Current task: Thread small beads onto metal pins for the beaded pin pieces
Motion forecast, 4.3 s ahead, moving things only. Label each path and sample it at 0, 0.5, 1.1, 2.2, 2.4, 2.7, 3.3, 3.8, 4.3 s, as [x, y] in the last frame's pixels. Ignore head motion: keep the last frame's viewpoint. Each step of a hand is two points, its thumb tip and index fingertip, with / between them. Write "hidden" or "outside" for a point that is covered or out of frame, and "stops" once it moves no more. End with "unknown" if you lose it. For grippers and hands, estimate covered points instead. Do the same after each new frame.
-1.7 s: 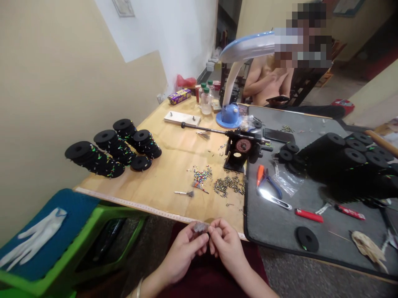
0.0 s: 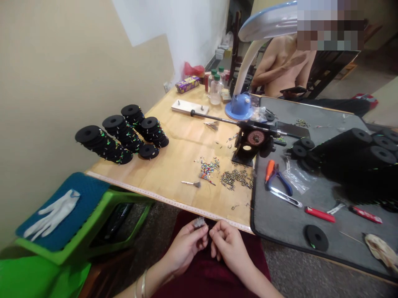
bead threader with round grey tab: [199, 223] [199, 223] [201, 226] [195, 224] [191, 226] [176, 212] [185, 202] [175, 177] [175, 172]
left hand: [208, 228]/[204, 232] [209, 227]/[205, 230] [212, 230]/[208, 235] [209, 227]/[204, 236] [207, 231]/[200, 236] [189, 217]/[187, 221] [201, 205]/[196, 208] [184, 182]/[182, 180] [221, 198]/[220, 195]
right hand: [209, 228]/[213, 237] [210, 227]/[214, 236] [211, 226]/[212, 232] [210, 233]/[209, 236] [209, 235]/[205, 240] [227, 212]/[227, 218] [230, 211]/[224, 198] [219, 199]/[222, 207] [227, 198]/[225, 205]

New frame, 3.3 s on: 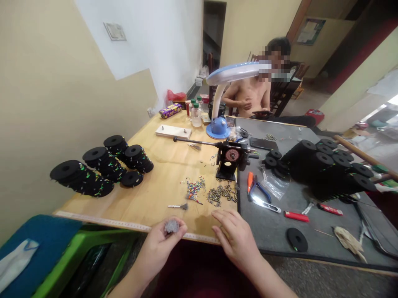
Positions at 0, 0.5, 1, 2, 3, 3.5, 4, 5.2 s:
bead threader with round grey tab: [172, 227] [160, 202] [160, 197] stops
silver thread snips: [267, 205] [267, 205] [267, 205] [267, 223] [227, 241] [255, 208] stops
thin line with small beads: hidden hidden hidden [223, 229] [222, 242] [202, 235] [186, 235] [183, 234]
left hand: [187, 226]/[183, 231] [170, 205]/[168, 204] [206, 215]/[206, 213] [221, 228]/[218, 235] [222, 244]/[221, 252] [198, 234]/[199, 238] [181, 229]/[183, 233] [181, 259]/[185, 241]
right hand: [216, 228]/[209, 215] [204, 217]/[208, 226] [211, 215]/[212, 223] [267, 225]/[262, 223] [231, 246]/[232, 254] [225, 231]/[219, 218] [191, 233]/[192, 240] [188, 234]/[190, 240]

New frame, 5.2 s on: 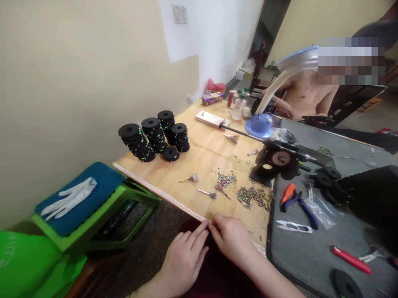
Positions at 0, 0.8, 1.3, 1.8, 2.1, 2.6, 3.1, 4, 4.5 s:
thin line with small beads: [208, 223] [227, 235] [230, 236] [233, 237] [248, 247] [248, 247] [247, 246] [247, 240] [247, 236]
left hand: [204, 246]/[210, 230] [209, 246]/[212, 229] [210, 244]/[213, 228] [218, 244]/[222, 230] [244, 249]/[248, 253] [246, 247]/[243, 257] [245, 244]/[243, 254] [246, 240]/[242, 246] [246, 237]/[239, 242]
right hand: [214, 225]/[214, 231] [250, 246]/[249, 254] [253, 251]/[250, 255] [253, 250]/[250, 254] [255, 253]/[254, 259] [256, 256]/[253, 257] [252, 251]/[250, 258] [265, 253]/[258, 248] [277, 257]/[273, 255]

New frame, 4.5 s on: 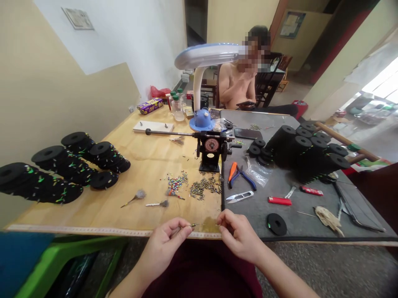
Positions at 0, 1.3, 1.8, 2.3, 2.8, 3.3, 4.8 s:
left hand: [191, 227]/[189, 235] [191, 231]/[190, 240] [192, 230]/[190, 239] [192, 232]/[191, 240] [193, 233]/[192, 240] [192, 233]/[191, 241] [185, 235]/[190, 227]
right hand: [223, 228]/[218, 229] [209, 230]/[207, 234] [210, 229]/[204, 222] [208, 227]/[207, 232] [203, 232]/[199, 229] [207, 228]/[207, 232] [224, 229]/[218, 222]

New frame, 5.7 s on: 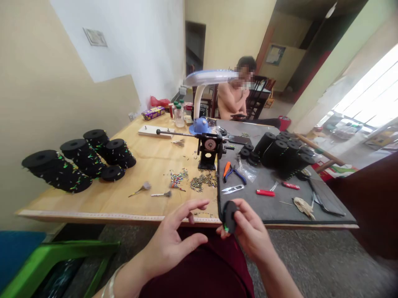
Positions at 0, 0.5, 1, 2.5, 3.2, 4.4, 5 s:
black foam spool: [230, 218] [194, 220] [196, 225] [201, 248] [203, 233] [201, 246] [202, 253]
left hand: [202, 236]/[204, 205] [196, 237]/[192, 199] [197, 245]/[199, 215] [195, 248]/[201, 242] [200, 239]/[197, 228] [209, 243]/[204, 243] [207, 243]/[203, 246]
right hand: [236, 212]/[230, 210] [203, 221]/[193, 224] [206, 232]/[205, 238] [206, 244]/[204, 235] [207, 237]/[206, 232] [205, 248]/[200, 245] [206, 251]/[200, 250]

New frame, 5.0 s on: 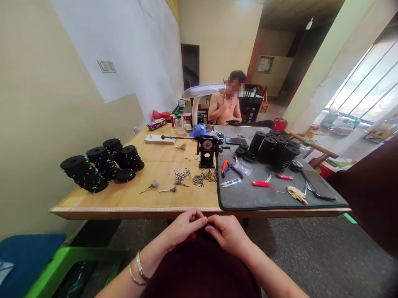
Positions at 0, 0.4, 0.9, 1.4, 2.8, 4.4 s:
left hand: [207, 220]/[205, 224] [205, 223]/[205, 223] [210, 227]/[206, 226] [201, 223]/[205, 216] [206, 231]/[208, 218] [204, 232]/[207, 223]
right hand: [208, 228]/[203, 228] [205, 234]/[203, 228] [206, 233]/[207, 235] [211, 228]/[204, 224] [215, 217]/[215, 222] [222, 233]/[219, 232]

